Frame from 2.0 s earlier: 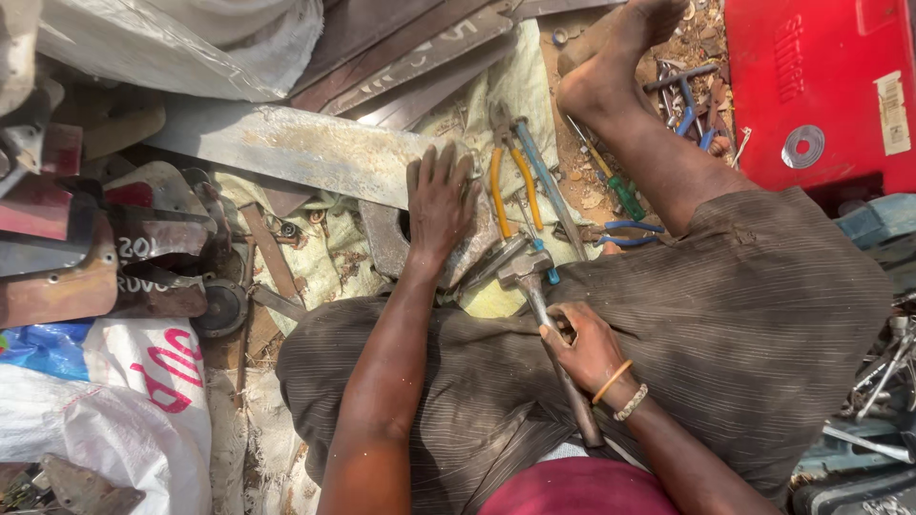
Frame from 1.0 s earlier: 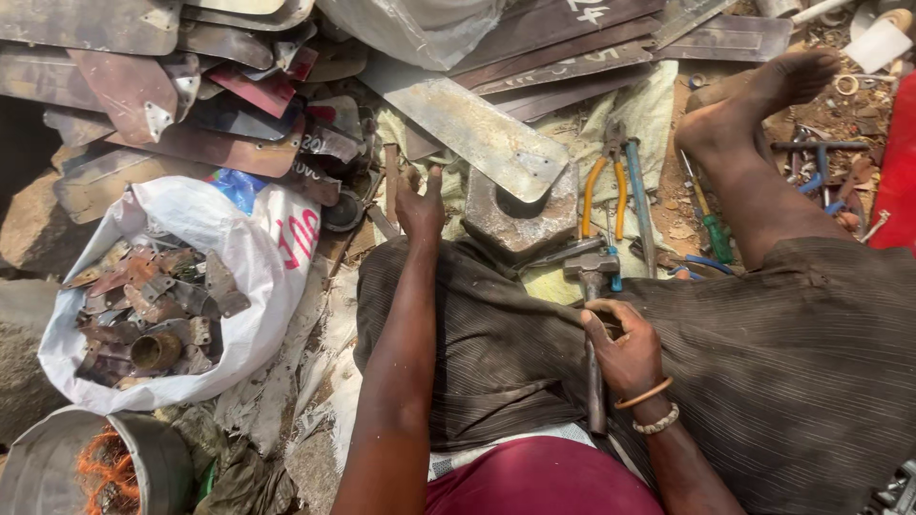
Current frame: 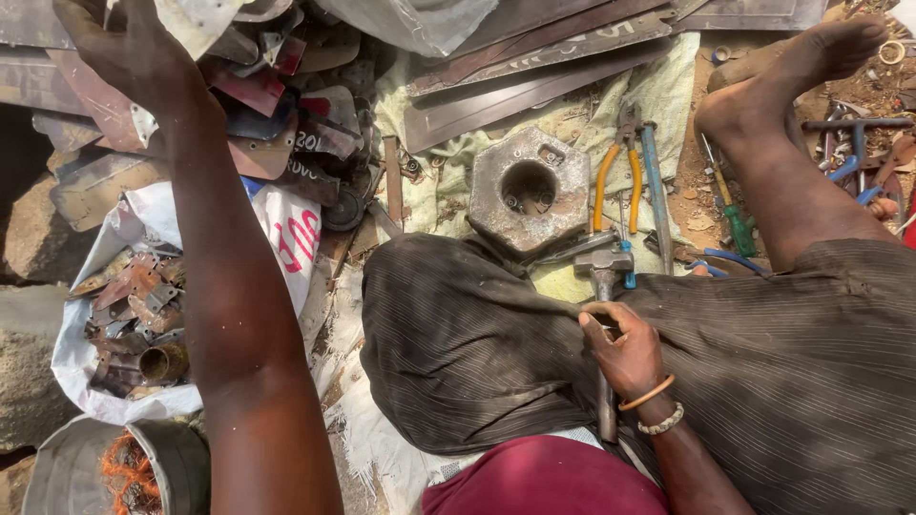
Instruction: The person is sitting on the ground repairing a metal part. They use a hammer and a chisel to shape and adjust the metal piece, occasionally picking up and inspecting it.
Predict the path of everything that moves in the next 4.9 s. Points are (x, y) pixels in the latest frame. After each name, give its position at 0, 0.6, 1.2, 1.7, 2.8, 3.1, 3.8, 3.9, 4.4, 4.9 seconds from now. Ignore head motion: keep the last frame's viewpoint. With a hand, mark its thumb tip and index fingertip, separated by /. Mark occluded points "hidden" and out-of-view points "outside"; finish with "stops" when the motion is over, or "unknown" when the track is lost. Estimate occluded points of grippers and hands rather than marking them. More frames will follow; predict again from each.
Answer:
steel hammer: (604, 323) (598, 296) (600, 283) (605, 276) (610, 321) (611, 324) (817, 308) (782, 255) (762, 274) (738, 206)
purple-brown fan blade: hidden (519, 1) outside (558, 2) (413, 124) (451, 151) (465, 170) (470, 168) stops
left hand: outside (481, 35)/(472, 22) (532, 21)/outside outside (445, 166)/(435, 163) (463, 184)/(445, 173) (469, 188)/(445, 175) (469, 189)/(448, 176) (471, 185)/(440, 177) (475, 193)/(441, 184)
right hand: (579, 314)/(580, 308) (566, 300)/(566, 301) (557, 296)/(555, 299) (565, 289)/(562, 291) (595, 317)/(604, 305) (600, 304)/(593, 304) (729, 265)/(764, 245) (629, 274)/(648, 269) (663, 237)/(683, 246) (644, 254)/(668, 252)

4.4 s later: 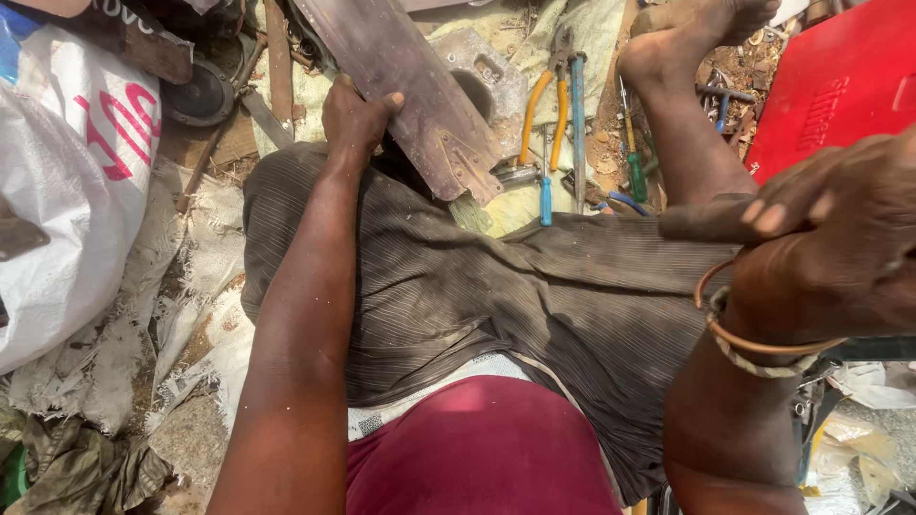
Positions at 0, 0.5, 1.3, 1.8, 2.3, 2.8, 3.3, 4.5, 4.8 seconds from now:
steel hammer: (773, 222) (769, 146) (517, 193) (524, 188) (521, 202) (512, 204) (511, 199) (554, 213) (543, 229)
purple-brown fan blade: (398, 74) (402, 82) (403, 84) (406, 74) (371, 81) (356, 50) (368, 53) stops
left hand: (400, 99)/(357, 82) (400, 110)/(354, 93) (401, 101)/(348, 76) (406, 98)/(363, 81) (397, 108)/(367, 95) (450, 45)/(446, 44) (484, 68)/(476, 67) (491, 51)/(484, 62) (524, 104)/(524, 127)
right hand: (674, 175)/(687, 188) (650, 193)/(674, 193) (520, 226)/(532, 214) (514, 250)/(530, 232) (510, 241)/(527, 234) (503, 247)/(521, 238) (501, 242)/(518, 237) (527, 226)/(544, 223) (572, 175)/(557, 173)

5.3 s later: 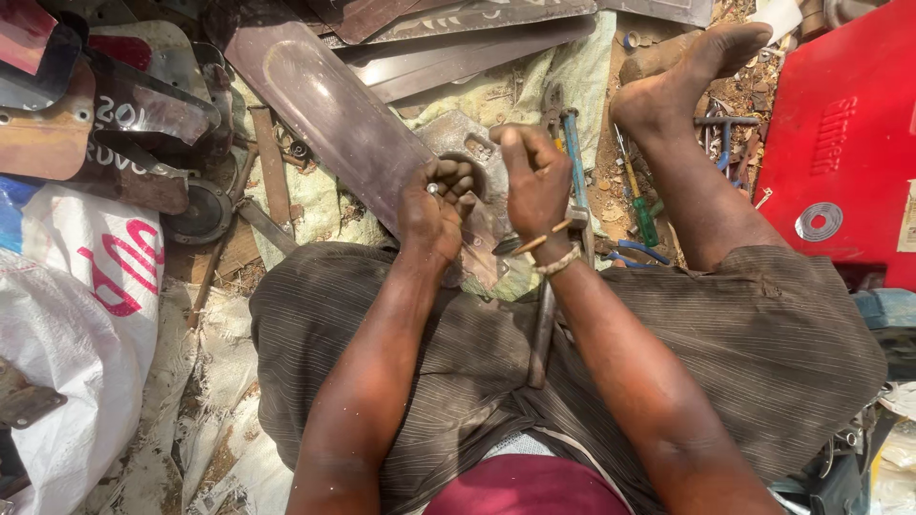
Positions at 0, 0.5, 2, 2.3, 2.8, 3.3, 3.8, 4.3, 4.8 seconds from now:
left hand: (424, 154)/(446, 166) (384, 130)/(392, 150) (412, 124)/(425, 139) (404, 121)/(417, 141) (398, 120)/(405, 145) (399, 120)/(410, 144) (403, 115)/(415, 135) (403, 116)/(416, 137) (407, 120)/(426, 136)
right hand: (494, 144)/(481, 151) (492, 140)/(487, 145) (482, 129)/(480, 129) (477, 125)/(479, 129) (501, 141)/(484, 143) (476, 138)/(479, 143) (489, 143)/(478, 140) (473, 140)/(476, 142) (478, 133)/(477, 128)

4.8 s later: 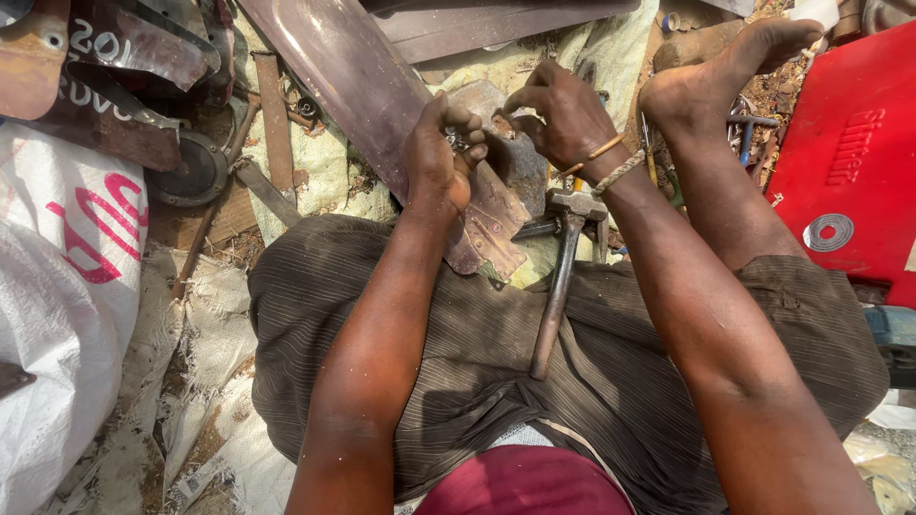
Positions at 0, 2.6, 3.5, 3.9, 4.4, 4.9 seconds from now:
purple-brown fan blade: (366, 103) (519, 253) (453, 136) (439, 127) (482, 126) (467, 62)
dark steel chisel: (535, 227) (535, 227) (535, 227) (535, 227) (535, 227) (566, 270)
left hand: (440, 99)/(459, 120) (542, 213)/(545, 226) (446, 165)/(443, 171) (436, 145)/(433, 146) (416, 127)/(392, 111) (595, 254)/(587, 234)
right hand: (516, 122)/(515, 115) outside (898, 488)/(909, 487) (653, 341)/(661, 326) (592, 268)/(592, 250) (608, 307)/(622, 289)

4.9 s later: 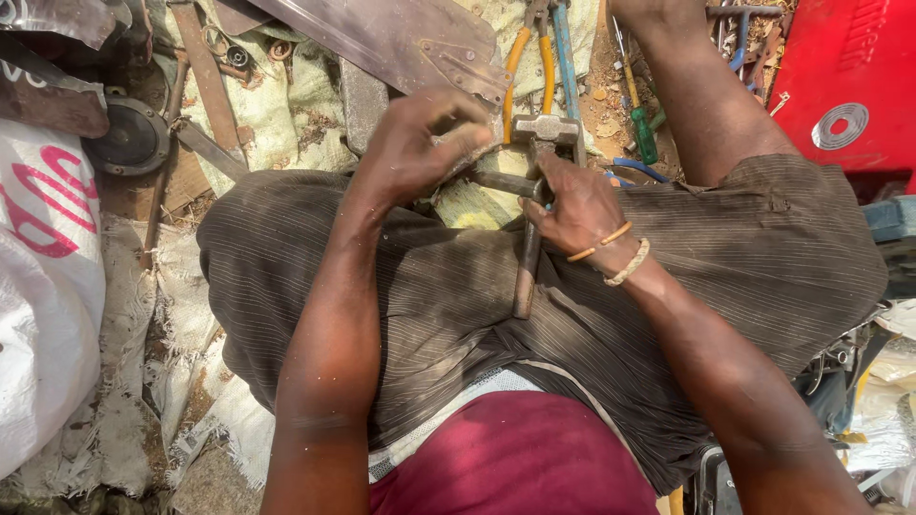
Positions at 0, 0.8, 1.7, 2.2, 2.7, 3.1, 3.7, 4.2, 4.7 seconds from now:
dark steel chisel: (504, 183) (349, 34) (337, 13) (336, 7) (344, 6) (314, 4) (312, 11) outside (319, 7)
long blue metal punch: (567, 74) (567, 74) (567, 74) (583, 70) (608, 77) (610, 66) (612, 51) stops
left hand: (477, 136)/(472, 119) (384, 38)/(384, 45) (368, 7)/(367, 21) outside/(366, 14) outside/(372, 18) outside/(346, 17) outside/(344, 4) stops
right hand: (524, 202)/(534, 180) (497, 162)/(500, 164) (545, 55)/(542, 56) (589, 34)/(581, 28) (587, 33)/(587, 34) outside outside outside outside

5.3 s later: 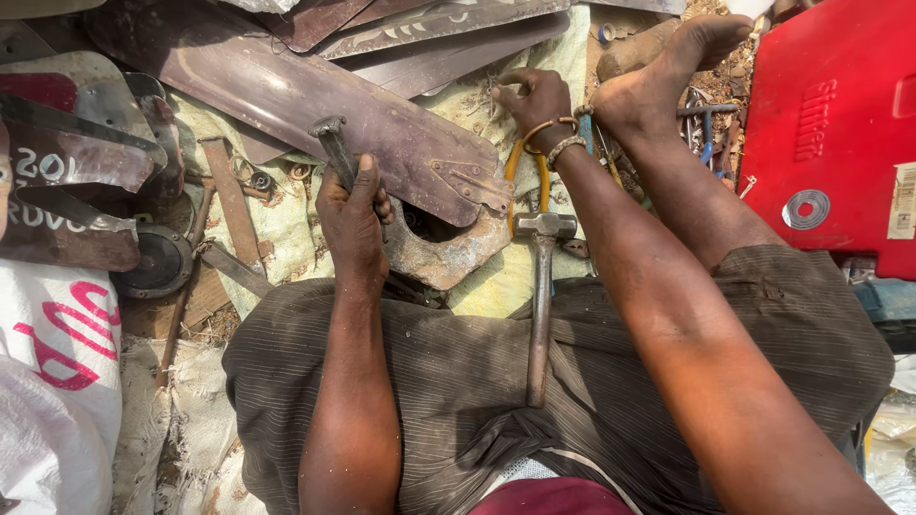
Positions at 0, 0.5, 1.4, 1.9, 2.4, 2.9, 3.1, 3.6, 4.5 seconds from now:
steel hammer: (541, 299) (541, 299) (541, 299) (541, 299) (541, 299) (570, 297) (605, 318) (589, 282) (741, 295)
purple-brown fan blade: (315, 112) (315, 112) (315, 112) (352, 115) (386, 145) (377, 146) (391, 153) (406, 170) (393, 158)
dark steel chisel: (345, 166) (347, 160) (428, 120) (401, 81) (286, 154) (231, 231) stops
left hand: (369, 157)/(373, 173) (362, 151)/(369, 162) (437, 139)/(434, 127) (419, 94)/(417, 81) (313, 142)/(296, 161) (371, 183)/(336, 165) (376, 177)/(325, 161) (374, 178)/(346, 166) (369, 186)/(326, 173)
right hand: (500, 95)/(504, 86) (579, 177)/(574, 179) (792, 338)/(814, 328) (497, 202)/(510, 155) (524, 246)/(557, 205) (553, 286)/(556, 283) (584, 314)/(594, 283) (544, 318)/(561, 311) (643, 353)/(673, 356)

